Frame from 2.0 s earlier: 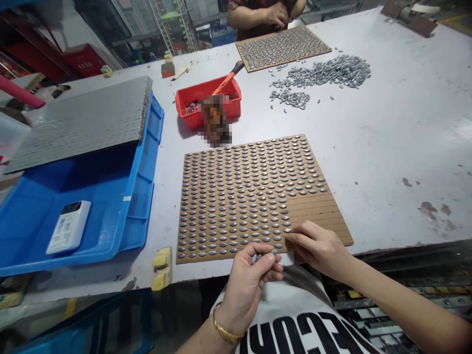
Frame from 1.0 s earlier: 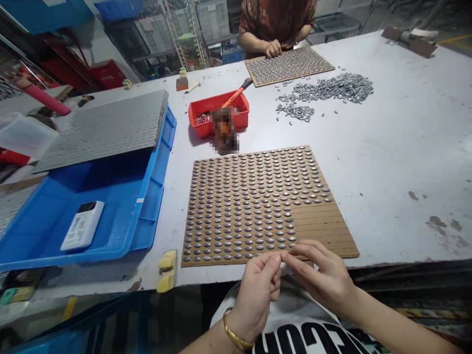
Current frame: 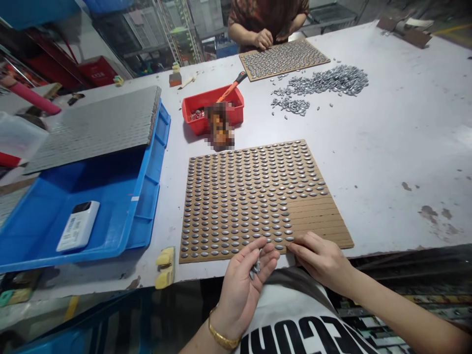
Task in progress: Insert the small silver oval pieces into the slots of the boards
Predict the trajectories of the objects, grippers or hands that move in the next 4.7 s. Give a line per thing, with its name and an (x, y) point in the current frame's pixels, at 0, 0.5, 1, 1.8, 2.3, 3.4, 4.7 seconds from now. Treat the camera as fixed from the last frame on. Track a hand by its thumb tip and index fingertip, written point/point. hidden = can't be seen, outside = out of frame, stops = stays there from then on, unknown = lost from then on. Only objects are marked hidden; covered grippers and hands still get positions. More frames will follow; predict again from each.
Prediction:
brown slotted board with rows of silver ovals: (259, 202) (259, 202) (259, 202) (259, 202) (259, 202) (259, 202) (247, 199)
small handful of silver oval pieces: (254, 265) (270, 259) (275, 250) (266, 233) (268, 238) (265, 243) (257, 240)
left hand: (260, 250)/(263, 241) (273, 245)/(272, 241) (278, 232)/(282, 229) (276, 230)/(276, 222) (276, 230)/(277, 224) (275, 233)/(276, 227) (263, 229)/(266, 225)
right hand: (298, 252)/(287, 249) (299, 252)/(286, 242) (289, 245)/(275, 240) (302, 204)/(293, 203) (301, 203)/(290, 203) (302, 197)/(293, 198) (338, 189)/(336, 175)

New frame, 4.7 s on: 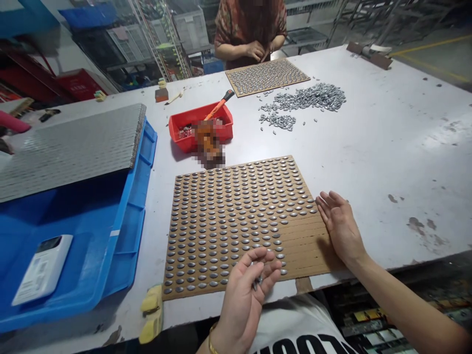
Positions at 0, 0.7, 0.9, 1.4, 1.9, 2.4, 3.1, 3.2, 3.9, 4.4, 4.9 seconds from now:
small handful of silver oval pieces: (257, 274) (210, 286) (149, 305) (181, 285) (212, 266) (280, 287) (282, 277) (272, 280) (270, 271) stops
left hand: (263, 261)/(265, 254) (214, 263)/(220, 251) (158, 276)/(161, 263) (161, 267)/(169, 260) (209, 245)/(222, 239) (269, 254)/(289, 253) (279, 249)/(292, 250) (277, 256)/(281, 253) (300, 278)/(298, 282) (274, 256)/(273, 250) (279, 255)/(276, 252)
right hand: (333, 209)/(330, 194) (336, 210)/(331, 196) (341, 221)/(339, 206) (333, 238)/(337, 217) (313, 244)/(306, 227) (286, 275)/(276, 274) (294, 270)/(282, 260) (295, 268)/(284, 260) (316, 290)/(301, 286) (294, 232)/(285, 231) (294, 231)/(284, 232)

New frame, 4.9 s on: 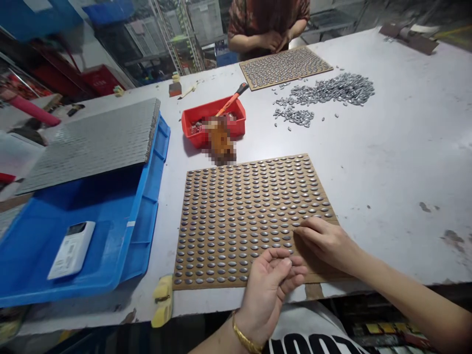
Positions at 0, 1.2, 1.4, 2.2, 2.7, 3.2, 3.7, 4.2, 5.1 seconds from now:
small handful of silver oval pieces: (279, 271) (281, 272) (282, 272) hidden hidden hidden (283, 275) (272, 274) (255, 273)
left hand: (290, 258)/(286, 255) (302, 267)/(301, 268) (286, 263)/(286, 251) (292, 268)/(289, 268) (293, 269)/(292, 270) (293, 266)/(293, 262) (302, 272)/(293, 258) (303, 269)/(300, 277) (258, 272)/(256, 257)
right hand: (306, 234)/(296, 234) (317, 277)/(299, 271) (326, 268)/(310, 265) (315, 249)/(304, 247) (311, 242)/(296, 238) (313, 250)/(300, 244) (308, 277)/(289, 268) (317, 280)/(305, 279) (326, 258)/(315, 254)

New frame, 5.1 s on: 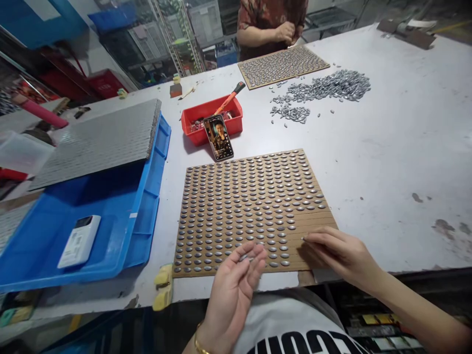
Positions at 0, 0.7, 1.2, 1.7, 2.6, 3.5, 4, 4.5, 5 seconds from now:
small handful of silver oval pieces: (247, 259) hidden hidden (273, 267) (270, 271) (268, 271) (268, 271) hidden hidden
left hand: (250, 258)/(249, 244) (259, 250)/(264, 256) (273, 256)/(275, 255) (280, 258)/(281, 255) (273, 251)/(278, 249) (287, 267)/(284, 261) (285, 266)/(283, 261) (289, 260)/(285, 259) (291, 263)/(289, 261)
right hand: (316, 245)/(305, 241) (311, 241)/(301, 240) (303, 238)/(290, 236) (303, 240)/(290, 236) (311, 249)/(301, 248) (305, 245)/(293, 243) (306, 245)/(292, 242) (298, 269)/(284, 261) (304, 270)/(291, 271)

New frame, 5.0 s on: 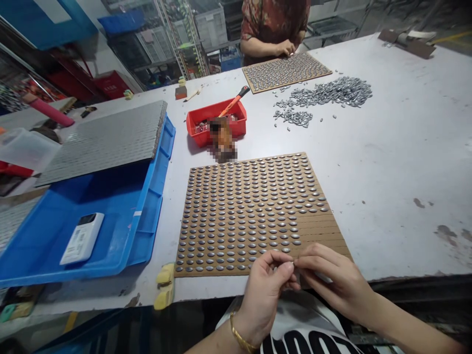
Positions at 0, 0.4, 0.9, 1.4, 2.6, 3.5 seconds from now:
left hand: (294, 264)/(292, 262) (232, 246)/(234, 234) (255, 260)/(250, 246) (261, 257)/(262, 258) (287, 255)/(289, 257) (278, 255)/(279, 253)
right hand: (307, 272)/(294, 272) (323, 264)/(313, 262) (319, 256)/(310, 254) (309, 253)/(298, 252) (295, 276)/(285, 272) (317, 264)/(304, 257)

